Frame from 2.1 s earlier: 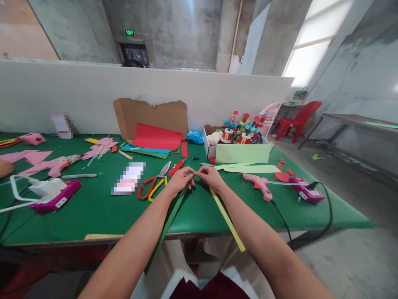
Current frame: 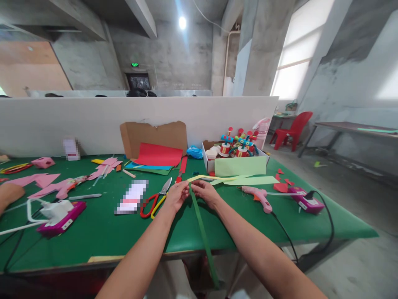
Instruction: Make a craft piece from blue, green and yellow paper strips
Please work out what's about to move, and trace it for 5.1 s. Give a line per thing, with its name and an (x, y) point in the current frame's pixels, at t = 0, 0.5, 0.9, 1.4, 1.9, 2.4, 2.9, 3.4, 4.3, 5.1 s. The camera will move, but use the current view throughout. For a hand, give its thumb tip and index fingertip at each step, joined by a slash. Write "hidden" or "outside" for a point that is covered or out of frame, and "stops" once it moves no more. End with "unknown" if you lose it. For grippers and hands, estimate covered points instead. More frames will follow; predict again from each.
green paper strip: (203, 233) (205, 238) (206, 240) (217, 234) (222, 235) (214, 237) (207, 238) (211, 223) (210, 220) (202, 204)
yellow paper strip: (211, 178) (215, 178) (214, 178) (214, 178) (213, 179) (219, 179) (220, 179) (219, 179) (215, 179) (215, 180)
left hand: (191, 180)/(187, 185) (197, 183)/(195, 186) (197, 184)/(193, 186) (196, 184)/(193, 186) (196, 185)/(192, 188) (194, 191)/(198, 186) (196, 189)/(199, 188) (194, 185)/(193, 186) (195, 186)/(193, 188) (191, 178)/(192, 186)
right hand: (190, 186)/(191, 185) (195, 182)/(196, 184) (194, 185)/(195, 185) (194, 185)/(194, 187) (192, 188)/(194, 189) (197, 184)/(199, 185) (197, 182)/(200, 185) (195, 185)/(197, 187) (191, 190)/(194, 190) (192, 190)/(194, 190)

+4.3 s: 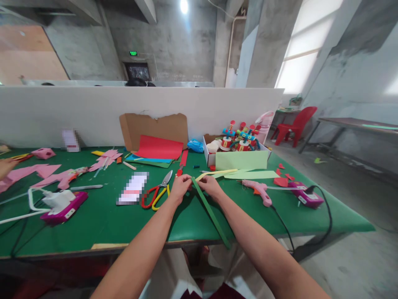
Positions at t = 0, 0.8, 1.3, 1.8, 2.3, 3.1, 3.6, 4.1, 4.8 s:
green paper strip: (210, 212) (203, 197) (196, 184) (176, 159) (177, 206) (218, 222) (212, 229) (216, 228) (218, 228)
left hand: (195, 179)/(193, 181) (192, 171)/(192, 179) (191, 172)/(190, 180) (197, 174)/(193, 183) (195, 176)/(196, 175) (198, 177)/(194, 178) stops
right hand: (192, 182)/(195, 182) (193, 183)/(195, 183) (195, 182)/(197, 182) (196, 177)/(198, 180) (200, 172)/(201, 177) (198, 175)/(197, 179) (197, 176)/(198, 179) (197, 176)/(197, 178) (195, 180)/(195, 179)

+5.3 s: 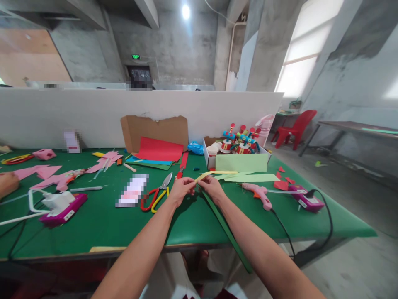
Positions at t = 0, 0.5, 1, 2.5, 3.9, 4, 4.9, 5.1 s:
green paper strip: (225, 227) (215, 233) (202, 233) (205, 235) (223, 225) (220, 217) (224, 181) (224, 182)
yellow paper strip: (215, 173) (217, 174) (217, 176) (217, 176) (211, 170) (204, 168) (200, 168) (200, 166)

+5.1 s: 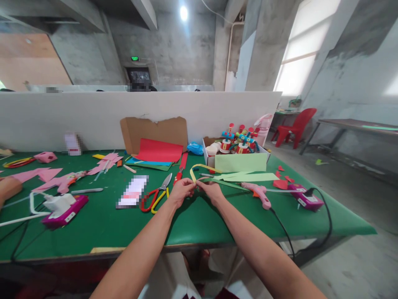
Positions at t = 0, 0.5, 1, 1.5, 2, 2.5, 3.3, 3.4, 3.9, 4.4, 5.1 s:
green paper strip: (223, 182) (223, 182) (222, 184) (208, 187) (200, 221) (191, 224) (185, 225) (185, 225) (183, 226) (171, 226) (191, 210)
yellow paper strip: (199, 166) (199, 166) (200, 165) (202, 162) (204, 161) (202, 164) (203, 165) (203, 165) (207, 168) (218, 195) (202, 224)
left hand: (199, 183)/(193, 184) (198, 181)/(192, 183) (199, 182)/(193, 185) (195, 179)/(193, 180) (188, 172)/(189, 177) (198, 182)/(194, 183) (198, 182)/(195, 181) (197, 183)/(195, 180) (196, 184)/(196, 182) (191, 184)/(198, 183) (201, 188)/(199, 183)
right hand: (195, 181)/(197, 182) (196, 181)/(196, 183) (195, 183)/(197, 183) (197, 180)/(199, 182) (198, 177)/(201, 181) (195, 182)/(197, 183) (193, 183)/(195, 184) (193, 183)/(194, 184) (193, 184)/(195, 184) (197, 181)/(198, 183) (204, 174)/(205, 174)

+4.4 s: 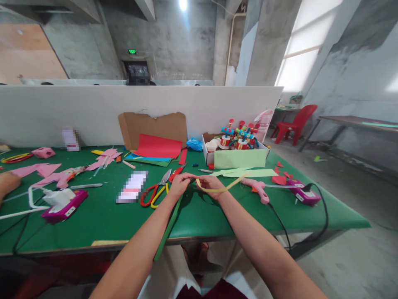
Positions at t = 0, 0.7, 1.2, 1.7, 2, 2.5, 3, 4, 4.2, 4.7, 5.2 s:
green paper strip: (171, 220) (191, 205) (211, 204) (206, 213) (203, 215) (202, 217) (202, 217) (229, 174) (229, 195) (228, 161) (224, 164)
yellow paper strip: (218, 190) (201, 218) (183, 215) (163, 201) (153, 184) (155, 177) (170, 171) (183, 169) (182, 170) (183, 170) (186, 169)
left hand: (191, 179)/(197, 178) (200, 183)/(198, 178) (205, 188)/(200, 176) (196, 176)/(194, 178) (197, 178)/(193, 180) (197, 178)/(193, 180) (195, 174)/(191, 177) (197, 178)/(193, 179) stops
right hand: (197, 176)/(198, 178) (203, 169)/(205, 169) (199, 174)/(202, 174) (195, 177)/(200, 179) (194, 178)/(197, 176) (192, 179)/(198, 179) (192, 178)/(197, 179) (202, 170)/(205, 171) (194, 178)/(196, 174) (201, 167)/(201, 175) (195, 177)/(198, 178)

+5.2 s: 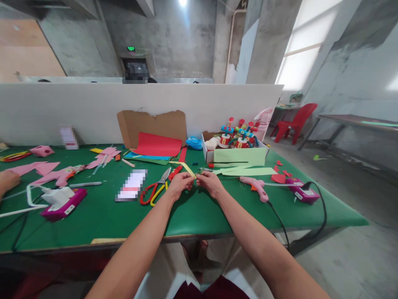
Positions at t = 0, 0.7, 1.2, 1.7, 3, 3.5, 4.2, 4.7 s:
green paper strip: (224, 163) (229, 186) (177, 198) (176, 196) (171, 172) (171, 166) (163, 163) (165, 163)
yellow paper strip: (185, 167) (188, 165) (192, 163) (191, 164) (199, 164) (200, 164) (202, 166) (203, 170)

